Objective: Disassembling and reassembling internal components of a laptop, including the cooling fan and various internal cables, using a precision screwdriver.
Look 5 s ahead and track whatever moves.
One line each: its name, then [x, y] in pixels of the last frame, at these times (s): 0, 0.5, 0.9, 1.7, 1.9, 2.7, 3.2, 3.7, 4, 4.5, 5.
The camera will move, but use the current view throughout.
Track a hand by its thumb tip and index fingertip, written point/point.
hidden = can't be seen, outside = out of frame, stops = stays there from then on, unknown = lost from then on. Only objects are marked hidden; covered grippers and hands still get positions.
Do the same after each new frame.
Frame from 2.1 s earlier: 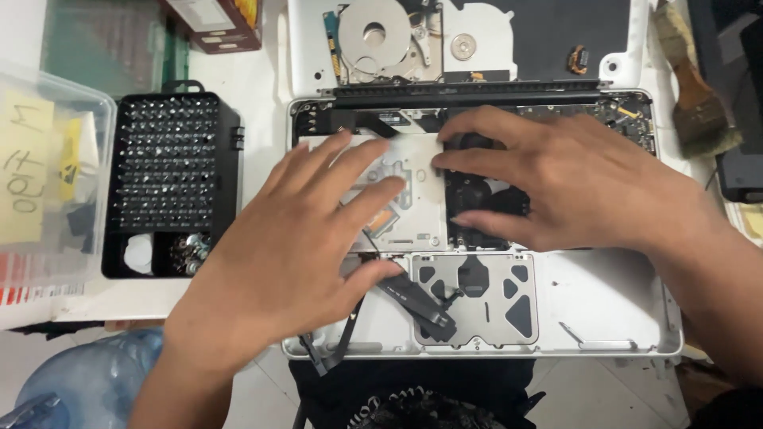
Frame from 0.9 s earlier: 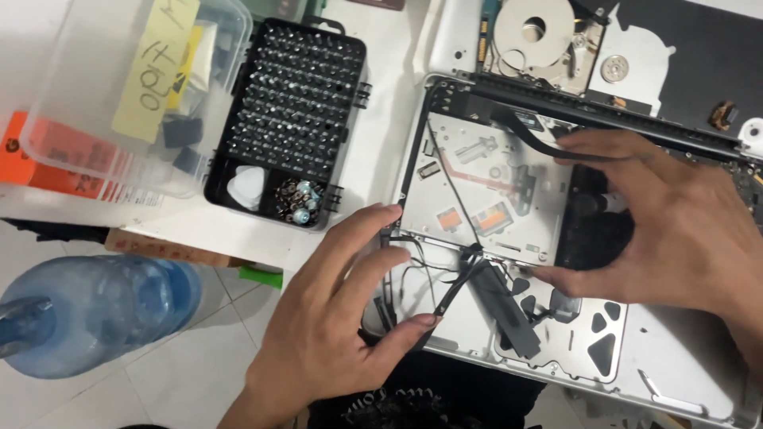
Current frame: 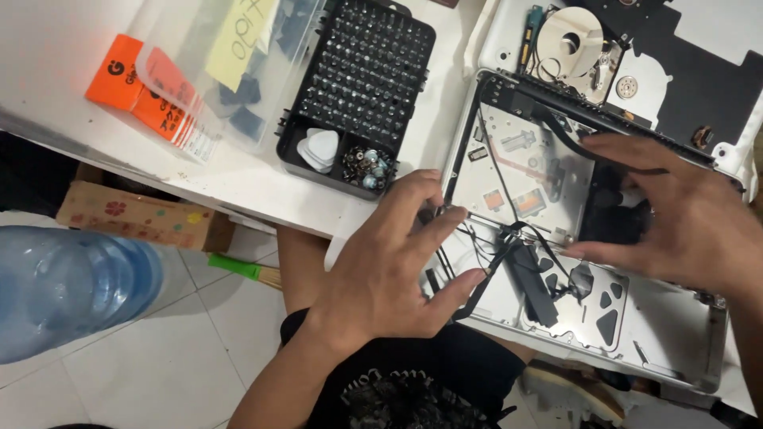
precision screwdriver: [648, 203] [681, 216] [645, 214] [528, 156] [532, 157] [524, 162] [526, 170] [517, 168] [521, 162] [520, 160] [516, 152]
flat black ribbon cable: [587, 151] [573, 130] [573, 130] hidden hidden hidden hidden hidden hidden hidden hidden
black bracket with flex cable: [459, 304] [465, 291] [472, 281] [477, 282] [478, 282] [479, 282] [475, 298] [471, 304] [475, 306] [475, 304] [484, 301]
left hand: [482, 275]/[466, 212] [471, 288]/[439, 252] [467, 283]/[438, 254] [471, 281]/[441, 251] [472, 280]/[441, 251] [474, 281]/[445, 248] [477, 283]/[448, 254] [475, 292]/[451, 258] [480, 292]/[453, 262] [479, 292]/[453, 261] [468, 300]/[460, 266]
right hand: [574, 258]/[589, 146] [615, 190]/[616, 175] [579, 196]/[578, 167] [521, 111]/[506, 163] [518, 120]/[504, 165] [471, 181]/[511, 129] [506, 163]/[583, 162] [526, 188]/[533, 142] [494, 155]/[532, 142] [517, 177]/[525, 146] [505, 153]/[520, 128]

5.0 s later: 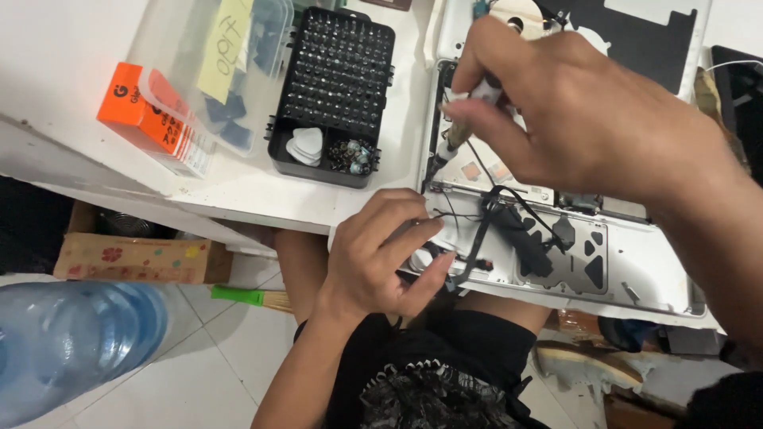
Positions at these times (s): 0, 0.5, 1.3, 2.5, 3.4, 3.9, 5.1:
precision screwdriver: [467, 119] [478, 134] [461, 138] [458, 141] [476, 128] [476, 143] [481, 136]
left hand: [449, 257]/[439, 230] [461, 177]/[457, 105] [475, 137]/[458, 138] [464, 159]/[471, 145] [451, 148]/[459, 142] [408, 221]/[406, 202] [435, 239]/[410, 186]
right hand: [458, 121]/[467, 98] [463, 150]/[461, 129] [466, 90]/[493, 87] [464, 99]/[492, 92] [478, 95]/[496, 97] [462, 138]/[492, 123] [455, 163]/[460, 134]

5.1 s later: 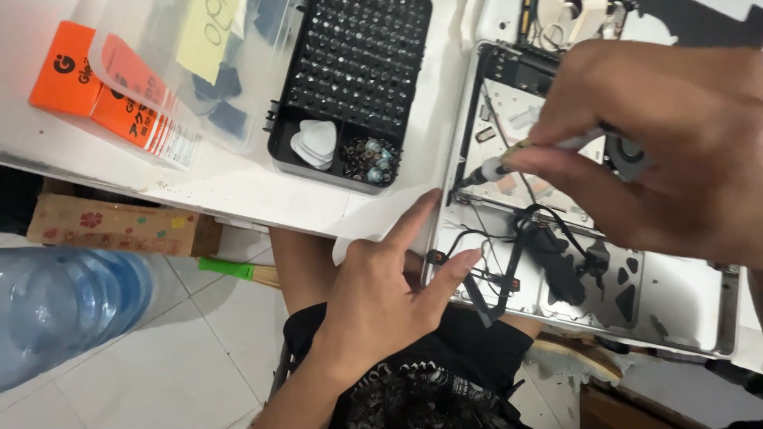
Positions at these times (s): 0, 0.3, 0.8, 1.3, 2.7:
precision screwdriver: [554, 148] [556, 153] [572, 159] [579, 160] [566, 146]
right hand: [513, 178]/[526, 141] [528, 182]/[536, 117] [552, 163]/[542, 139] [607, 185]/[578, 189] [569, 136]/[540, 126]

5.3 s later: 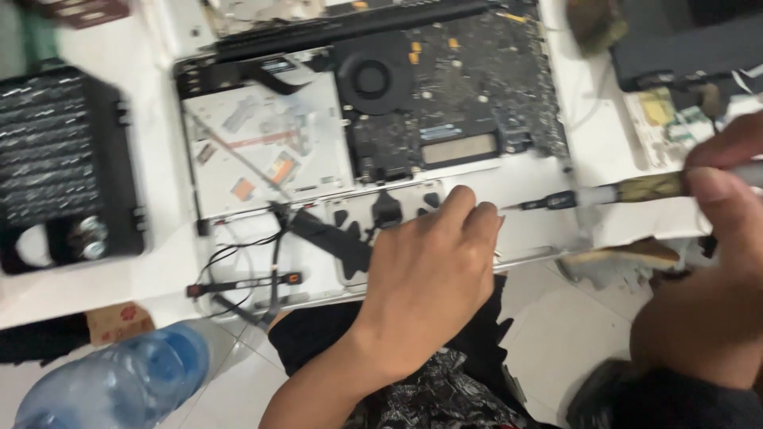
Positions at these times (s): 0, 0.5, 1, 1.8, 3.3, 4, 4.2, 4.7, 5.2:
precision screwdriver: [691, 181] hidden hidden [409, 140] [314, 103] [317, 80] [322, 79] [321, 74] [323, 88]
silver optical drive: [268, 143] [268, 143] [282, 135] [289, 134] [277, 138] [277, 136] [276, 138] stops
left hand: [470, 233]/[474, 240] [431, 305]/[412, 287] [243, 226]/[203, 173] [247, 217]/[214, 155] [185, 239]/[205, 170] [190, 244]/[210, 182] [196, 245]/[213, 184] [189, 250]/[216, 183] [208, 250]/[210, 178]

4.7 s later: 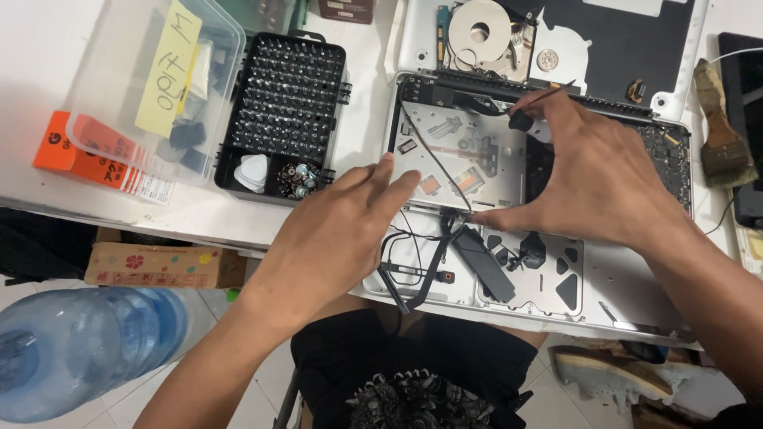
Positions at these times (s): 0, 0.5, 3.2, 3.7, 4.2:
precision screwdriver: [527, 124] [521, 134] [475, 133] [481, 56] outside
silver optical drive: [459, 155] [458, 156] [466, 173] stops
flat black ribbon cable: [491, 111] [492, 116] hidden [510, 140] [510, 140]
left hand: [351, 219]/[414, 174] [370, 225]/[416, 168] unknown
right hand: [481, 220]/[526, 110] [477, 224]/[521, 114] [499, 136]/[452, 97] [532, 90]/[494, 67] outside

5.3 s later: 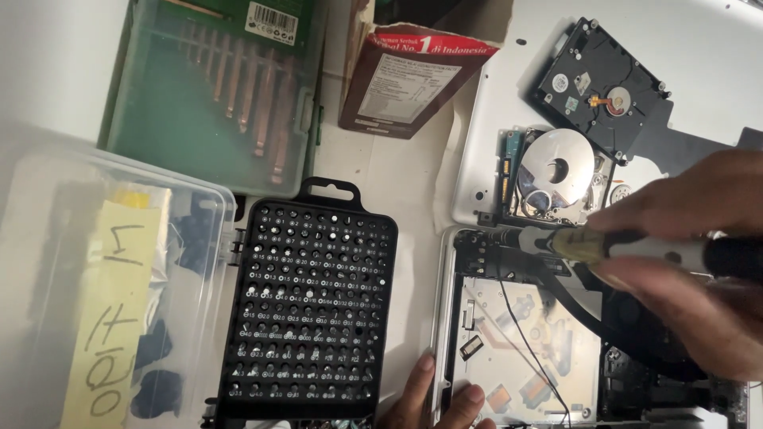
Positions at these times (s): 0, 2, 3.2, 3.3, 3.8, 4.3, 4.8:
precision screwdriver: [632, 250] [649, 289] hidden hidden [719, 251] [694, 260] [670, 269]
right hand: [595, 262]/[598, 225] [633, 307]/[685, 326] unknown

